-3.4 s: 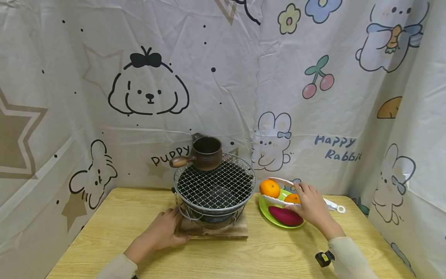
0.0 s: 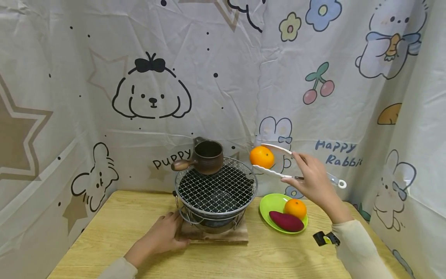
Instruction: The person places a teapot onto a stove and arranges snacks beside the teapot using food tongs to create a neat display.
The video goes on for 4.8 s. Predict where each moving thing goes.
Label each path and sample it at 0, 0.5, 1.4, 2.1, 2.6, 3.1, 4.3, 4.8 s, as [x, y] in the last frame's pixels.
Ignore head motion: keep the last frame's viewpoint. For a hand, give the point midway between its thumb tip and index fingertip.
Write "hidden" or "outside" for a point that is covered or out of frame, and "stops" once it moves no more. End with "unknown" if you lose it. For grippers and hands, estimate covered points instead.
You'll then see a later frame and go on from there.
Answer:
white food tongs: [300, 170] [292, 168] [283, 167] [278, 168] [276, 168] [274, 168] [270, 168] [269, 168]
orange mandarin: [262, 158] [254, 157] [245, 162] [240, 165] [240, 166] [237, 166] stops
right hand: [285, 166] [277, 163] [268, 165] [262, 167] [261, 167] [259, 166] stops

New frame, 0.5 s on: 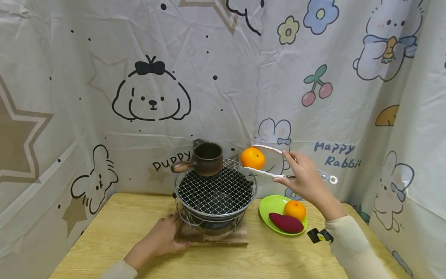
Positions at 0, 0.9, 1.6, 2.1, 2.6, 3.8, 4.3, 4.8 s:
white food tongs: [291, 170] [283, 169] [277, 169] [276, 169] [273, 169] [269, 169] stops
orange mandarin: [253, 159] [244, 163] [239, 167] [239, 167] [237, 167] stops
right hand: [276, 165] [267, 166] [262, 168] [261, 168] [259, 168] stops

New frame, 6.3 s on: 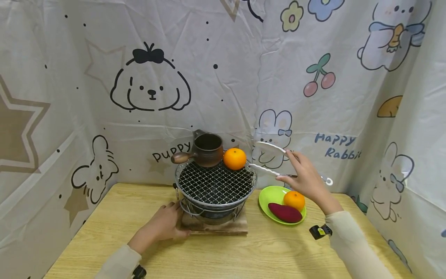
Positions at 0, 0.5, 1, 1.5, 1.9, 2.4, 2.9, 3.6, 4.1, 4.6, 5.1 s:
white food tongs: [291, 167] [305, 174] [320, 183] [327, 193] [329, 198] [330, 200] [325, 200] [327, 202] [325, 202] [324, 202] [321, 200]
orange mandarin: [294, 201] [294, 201] [294, 201] [294, 201] [294, 201] [294, 201] [291, 199] [291, 198] [290, 197] [289, 197] [287, 195]
right hand: [280, 163] [293, 170] [303, 179] [307, 188] [309, 194] [310, 198] [307, 197] [308, 200] [307, 200] [306, 200] [303, 198]

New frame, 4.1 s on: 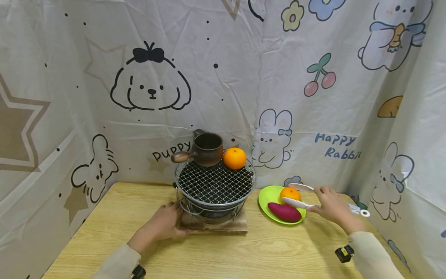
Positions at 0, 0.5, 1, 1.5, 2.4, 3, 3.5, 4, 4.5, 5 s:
white food tongs: [325, 201] [323, 202] [321, 200] [318, 196] [316, 186] [315, 178] [313, 171] [305, 163] [294, 159] [281, 159]
orange mandarin: [290, 197] [289, 196] [287, 195] [282, 190] [279, 176] [277, 166] [272, 160] [264, 152] [252, 150] [240, 154]
right hand: [307, 200] [306, 200] [303, 198] [300, 191] [300, 182] [300, 174] [298, 169] [291, 161] [281, 158] [270, 159]

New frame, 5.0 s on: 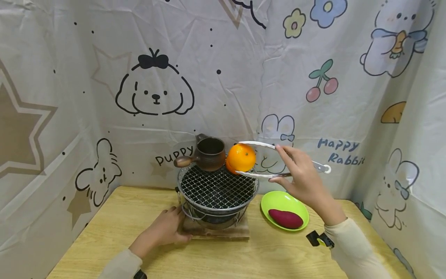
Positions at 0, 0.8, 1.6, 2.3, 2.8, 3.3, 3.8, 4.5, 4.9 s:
white food tongs: [284, 164] [264, 167] [254, 171] [246, 176] [245, 178] [241, 180] [238, 181] [236, 183] [234, 184]
orange mandarin: [242, 158] [223, 166] [213, 175] [207, 181] [206, 180] [203, 179] stops
right hand: [272, 164] [254, 169] [243, 174] [234, 178] [234, 178] [229, 178] [226, 180] stops

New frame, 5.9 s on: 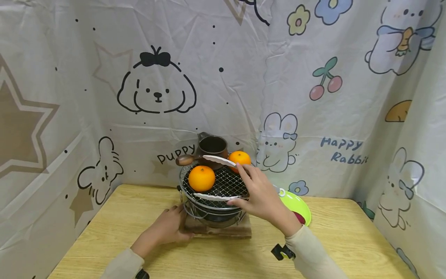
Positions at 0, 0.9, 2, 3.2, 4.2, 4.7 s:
white food tongs: [240, 184] [265, 180] [301, 184] [320, 203] [322, 212] [321, 214]
right hand: [232, 182] [257, 178] [289, 181] [301, 201] [304, 211] [302, 213]

